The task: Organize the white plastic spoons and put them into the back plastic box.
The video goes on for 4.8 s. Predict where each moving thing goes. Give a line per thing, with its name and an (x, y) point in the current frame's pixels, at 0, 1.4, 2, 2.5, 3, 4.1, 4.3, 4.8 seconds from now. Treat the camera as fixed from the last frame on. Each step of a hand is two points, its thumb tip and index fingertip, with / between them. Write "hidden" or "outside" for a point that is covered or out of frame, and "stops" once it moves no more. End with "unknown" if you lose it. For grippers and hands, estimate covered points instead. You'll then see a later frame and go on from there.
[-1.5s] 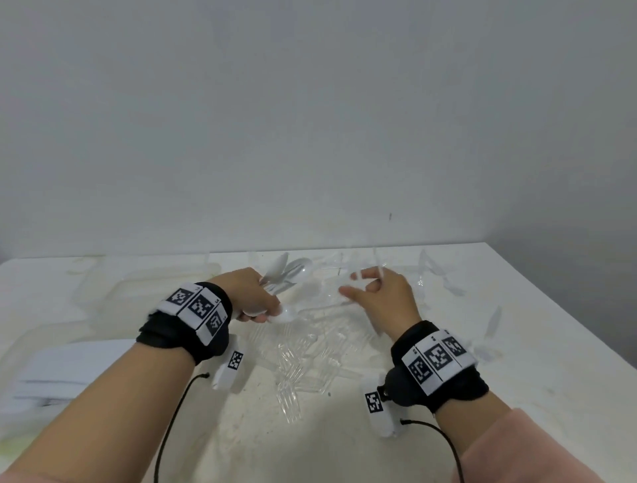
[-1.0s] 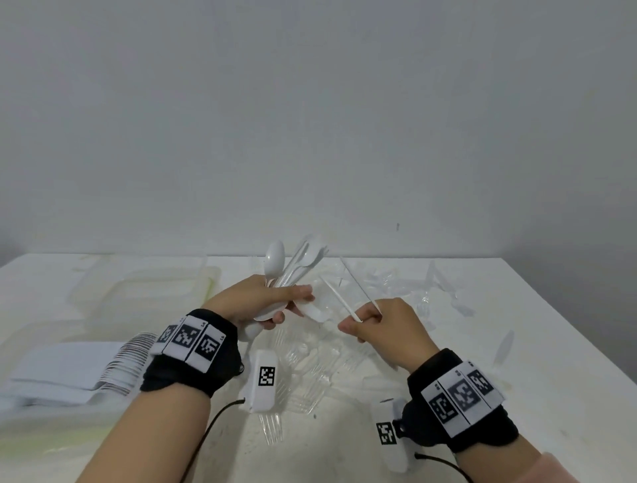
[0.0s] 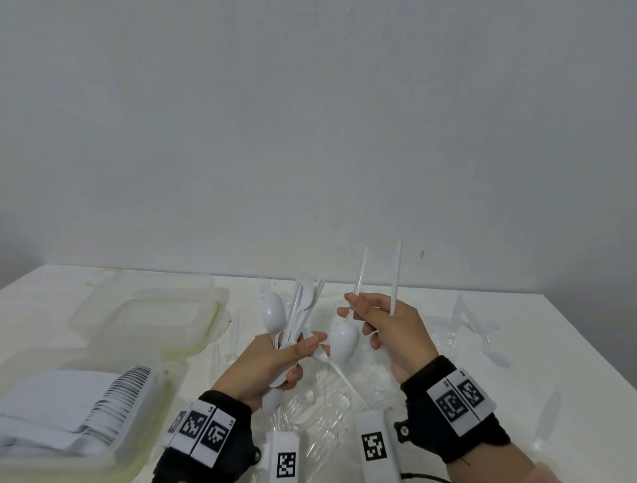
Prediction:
bunch of white plastic spoons: (293, 327) (259, 315) (240, 308) (255, 317) (263, 311) (271, 314) (273, 316) (287, 336)
white plastic spoon: (352, 309) (328, 318) (317, 341) (321, 359) hidden hidden hidden hidden
white plastic spoon: (395, 294) (422, 310) (368, 309) (369, 322) (331, 330) hidden hidden hidden
nested stack of white plastic spoons: hidden hidden hidden hidden hidden (324, 354) (347, 309) (369, 300)
left hand: (324, 336)/(324, 338) (293, 305)/(300, 311) (274, 304)/(278, 307) (298, 328)/(293, 317) (303, 333)/(302, 310) (311, 327)/(307, 320) (311, 333)/(308, 329) (322, 354)/(322, 357)
right hand: (350, 294)/(349, 298) (375, 320)/(363, 319) (366, 309)/(349, 328) (365, 301)/(358, 304) (334, 325)/(338, 334) (334, 368)/(305, 343) (349, 326)/(334, 301) (355, 305)/(355, 278)

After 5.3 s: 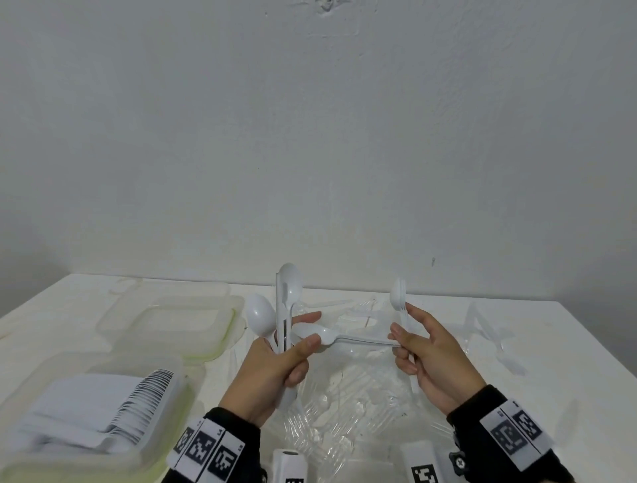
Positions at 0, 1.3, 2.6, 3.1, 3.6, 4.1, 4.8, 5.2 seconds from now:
bunch of white plastic spoons: (280, 324) (297, 332) (318, 348) (301, 344) (319, 348) (314, 357) (271, 334) (288, 335)
nested stack of white plastic spoons: (404, 324) (361, 372) (366, 327) (350, 362) (378, 291) (412, 284) (399, 332) (364, 356)
left hand: (322, 337)/(316, 315) (324, 335)/(335, 349) (338, 336)/(359, 352) (315, 320)/(337, 331) (342, 336)/(357, 348) (336, 353)/(350, 375) (303, 327)/(308, 341) (320, 326)/(325, 352)
right hand: (391, 326)/(398, 302) (353, 379)/(332, 359) (339, 352)/(346, 310) (333, 376)/(324, 332) (355, 298)/(362, 274) (392, 290)/(403, 265) (392, 341)/(384, 319) (352, 380)/(334, 345)

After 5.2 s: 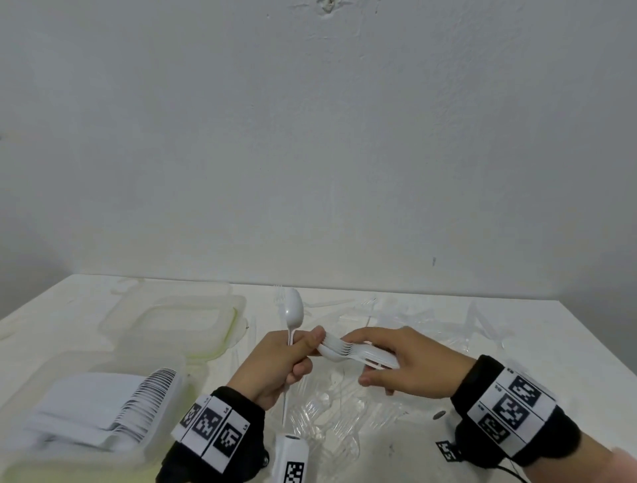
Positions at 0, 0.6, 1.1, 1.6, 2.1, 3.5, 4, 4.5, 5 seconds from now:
bunch of white plastic spoons: (291, 334) (310, 342) (310, 349) (351, 360) (346, 381) hidden hidden hidden hidden
nested stack of white plastic spoons: (366, 355) (369, 352) (367, 363) (378, 308) (371, 329) (295, 420) (294, 447) (286, 426) (157, 389)
left hand: (323, 324)/(327, 351) (342, 338)/(350, 352) (339, 348)/(345, 363) (369, 354)/(370, 367) (333, 347)/(348, 350) (301, 408)/(304, 428) (302, 411)/(298, 434) (309, 422)/(310, 418) (111, 423)/(136, 377)
right hand: (354, 378)/(336, 343) (361, 368)/(348, 339) (364, 373)/(347, 351) (361, 327)/(364, 293) (353, 336)/(354, 313) (301, 435)/(283, 376) (317, 395)/(304, 342) (341, 365)/(314, 359) (233, 369)/(216, 363)

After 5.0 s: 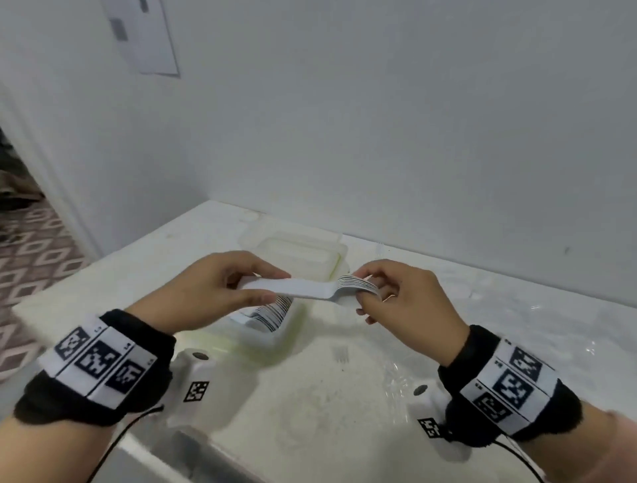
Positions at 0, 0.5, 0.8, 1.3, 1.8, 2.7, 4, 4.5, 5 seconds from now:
nested stack of white plastic spoons: (309, 289) (211, 297) (210, 304) (211, 309) (211, 312) (217, 313) (211, 313) stops
left hand: (288, 298)/(294, 275) (189, 296)/(199, 286) (192, 305)/(189, 295) (194, 310)/(209, 300) (197, 309)/(218, 303) (204, 297)/(226, 290) (185, 279)/(220, 276) (274, 334)/(303, 319) (377, 380)/(388, 345)
right hand: (361, 292)/(351, 283) (245, 309)/(249, 298) (245, 320)/(243, 305) (236, 323)/(243, 316) (235, 318)/(246, 314) (252, 305)/(251, 296) (248, 291)/(256, 288) (453, 391)/(457, 394) (531, 443)/(525, 440)

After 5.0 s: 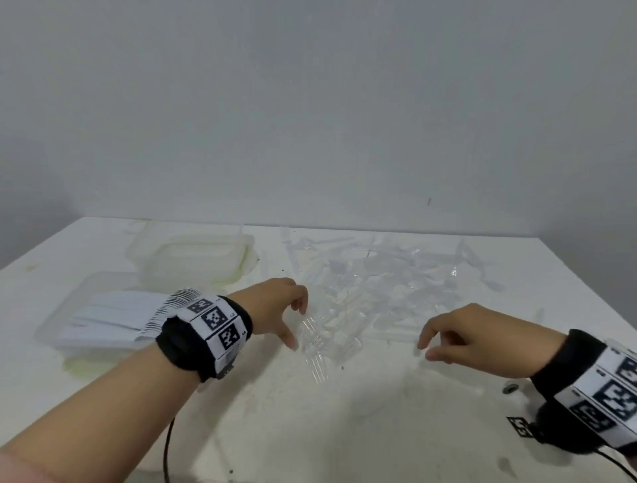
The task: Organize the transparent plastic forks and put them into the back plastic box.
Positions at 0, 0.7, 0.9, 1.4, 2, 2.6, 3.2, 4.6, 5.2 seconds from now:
bunch of transparent plastic forks: hidden hidden hidden (253, 312) (318, 271) (348, 276) (310, 247) (381, 241) (370, 245)
few transparent plastic forks: hidden (432, 359) (428, 359) (410, 351) (443, 317) (451, 304) (392, 267) (450, 245) (442, 250)
left hand: (300, 347)/(305, 313) (291, 331)/(288, 318) (276, 317)/(280, 309) (258, 312)/(248, 318) (333, 284)/(325, 271) (356, 283)/(344, 284) (312, 245)/(302, 261) (380, 257)/(369, 257) (372, 256)/(357, 258)
right hand: (419, 351)/(416, 351) (426, 355)/(414, 347) (413, 376)/(390, 359) (400, 369)/(402, 361) (441, 313)/(431, 314) (446, 305)/(434, 304) (381, 280)/(390, 271) (451, 252)/(446, 261) (444, 258)/(439, 267)

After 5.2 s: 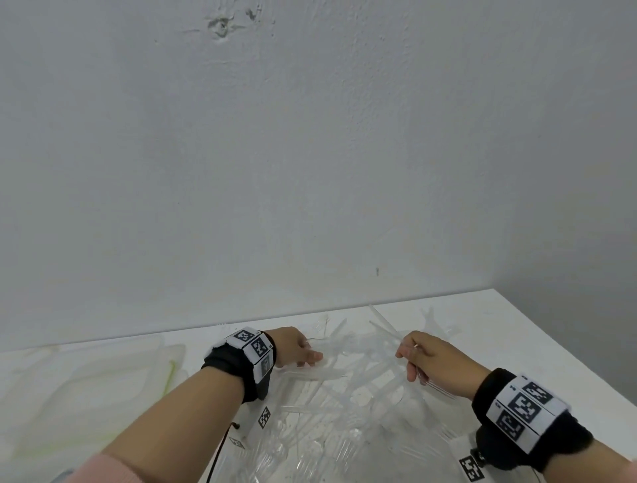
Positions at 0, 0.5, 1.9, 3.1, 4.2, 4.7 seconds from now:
bunch of transparent plastic forks: (318, 342) (268, 338) (134, 434) (305, 384) (314, 384) (289, 378)
few transparent plastic forks: (398, 337) (373, 334) (257, 387) (425, 412) (428, 421) (414, 420)
left hand: (323, 354)/(305, 363) (267, 355)/(253, 365) (126, 465)/outside (300, 413)/(299, 430) (309, 418)/(289, 407) (297, 394)/(288, 420)
right hand: (402, 347)/(399, 359) (391, 345)/(386, 358) (260, 421)/(265, 408) (424, 416)/(435, 443) (429, 419)/(435, 446) (414, 415)/(420, 442)

